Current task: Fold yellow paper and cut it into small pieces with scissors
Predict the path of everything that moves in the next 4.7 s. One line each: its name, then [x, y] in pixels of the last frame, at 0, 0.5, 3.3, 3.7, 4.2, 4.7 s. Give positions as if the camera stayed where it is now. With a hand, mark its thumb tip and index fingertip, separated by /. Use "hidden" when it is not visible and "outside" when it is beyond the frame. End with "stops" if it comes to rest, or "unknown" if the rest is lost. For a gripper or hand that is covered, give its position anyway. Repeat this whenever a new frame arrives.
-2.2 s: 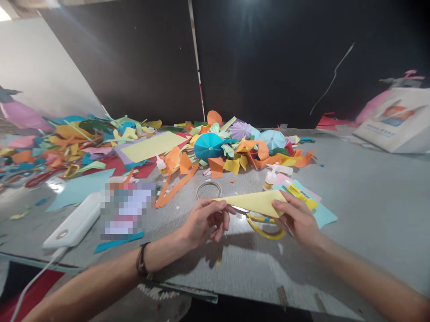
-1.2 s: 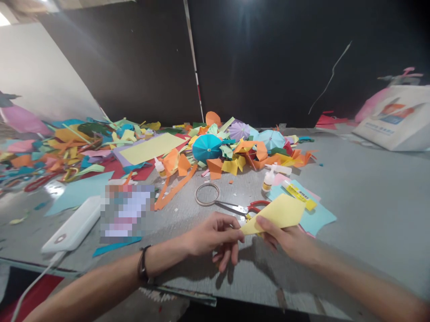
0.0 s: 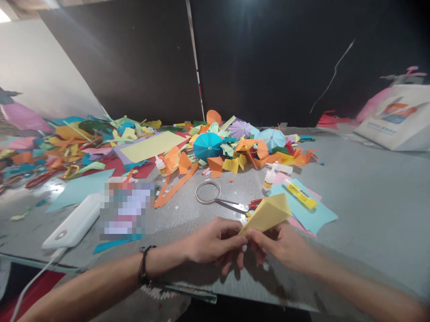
folded yellow paper: [269, 214] [226, 168] [252, 183] stops
red and yellow scissors: [247, 210] [253, 218] [262, 230] stops
left hand: [253, 236]/[248, 250] [226, 194]/[228, 199] [229, 208]/[231, 217] stops
right hand: [246, 227]/[254, 245] [265, 230]/[266, 224] [253, 239]/[269, 250] [251, 237]/[262, 245] [251, 237]/[258, 248] [250, 241]/[264, 253]

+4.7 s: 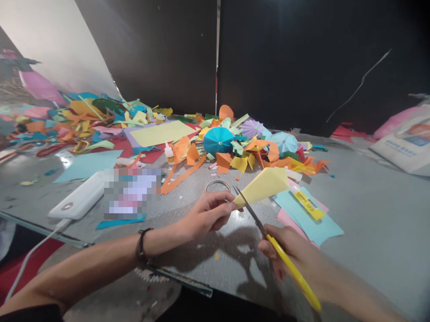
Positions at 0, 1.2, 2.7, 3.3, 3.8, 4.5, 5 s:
folded yellow paper: [265, 185] [262, 185] [246, 190] stops
red and yellow scissors: [267, 235] [266, 235] [265, 239] [264, 242] [264, 244] [264, 243] [271, 230]
left hand: [240, 205]/[236, 214] [239, 204]/[234, 214] [239, 211]/[235, 219] [240, 209]/[234, 221] [240, 210]/[234, 222] [239, 210]/[232, 223] [242, 210]/[237, 222]
right hand: [254, 242]/[265, 256] [250, 241]/[269, 258] [249, 249]/[269, 250] [251, 248]/[268, 249] [253, 247]/[267, 247] [253, 243]/[269, 246] [258, 232]/[271, 241]

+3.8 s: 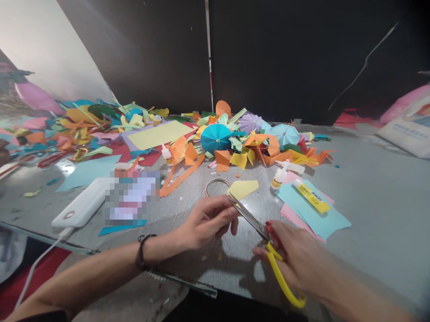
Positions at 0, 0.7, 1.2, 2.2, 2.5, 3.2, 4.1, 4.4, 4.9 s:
small yellow paper triangle: hidden hidden [241, 211] [236, 207] [240, 201] [236, 204] [230, 206] stops
red and yellow scissors: [267, 241] [267, 240] [273, 227] [267, 227] [273, 220] [272, 217] stops
left hand: [238, 209]/[234, 222] [237, 209]/[232, 223] [241, 210]/[238, 221] [237, 212]/[240, 216] [239, 203]/[248, 204] [241, 205]/[236, 203] [237, 200]/[227, 204] [235, 201]/[225, 205] [233, 200]/[223, 204]
right hand: [255, 246]/[270, 245] [255, 242]/[272, 243] [260, 230]/[275, 238] [256, 237]/[268, 223] [262, 227]/[274, 220] [260, 223]/[272, 219] stops

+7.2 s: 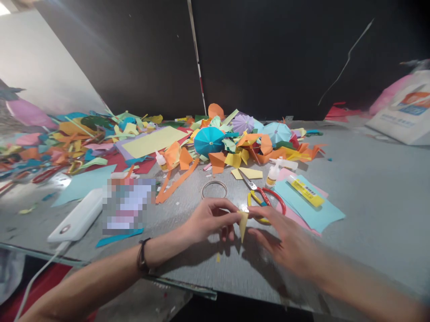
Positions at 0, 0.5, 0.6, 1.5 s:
small yellow paper triangle: [243, 224] [247, 229] [246, 229] [237, 211]
left hand: [245, 216]/[240, 220] [247, 223]/[246, 224] [248, 223]/[248, 225] [198, 160]/[194, 175]
right hand: [254, 228]/[245, 215] [252, 230]/[244, 224] [252, 231]/[244, 224] [258, 225]/[248, 220]

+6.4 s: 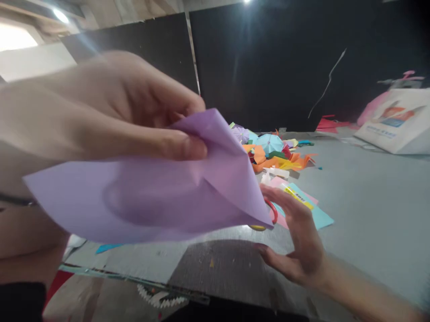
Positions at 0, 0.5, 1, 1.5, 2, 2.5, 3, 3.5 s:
large purple paper sheet: [165, 191] [231, 226] [234, 212] [229, 198] [236, 177] [237, 186] [239, 262] [236, 269]
left hand: [197, 158]/[186, 165] [210, 166]/[209, 166] [206, 187]/[210, 187] [206, 188]/[208, 179] [194, 196]/[204, 184] [201, 186]/[197, 194] [223, 222]/[221, 222] [248, 278]/[244, 280]
right hand: [259, 242]/[275, 195] [254, 207]/[249, 206] [260, 199]/[257, 197] [268, 209]/[254, 199] [263, 195]/[260, 205] [263, 210]/[253, 196] [248, 229]/[238, 216] [243, 228]/[241, 210]

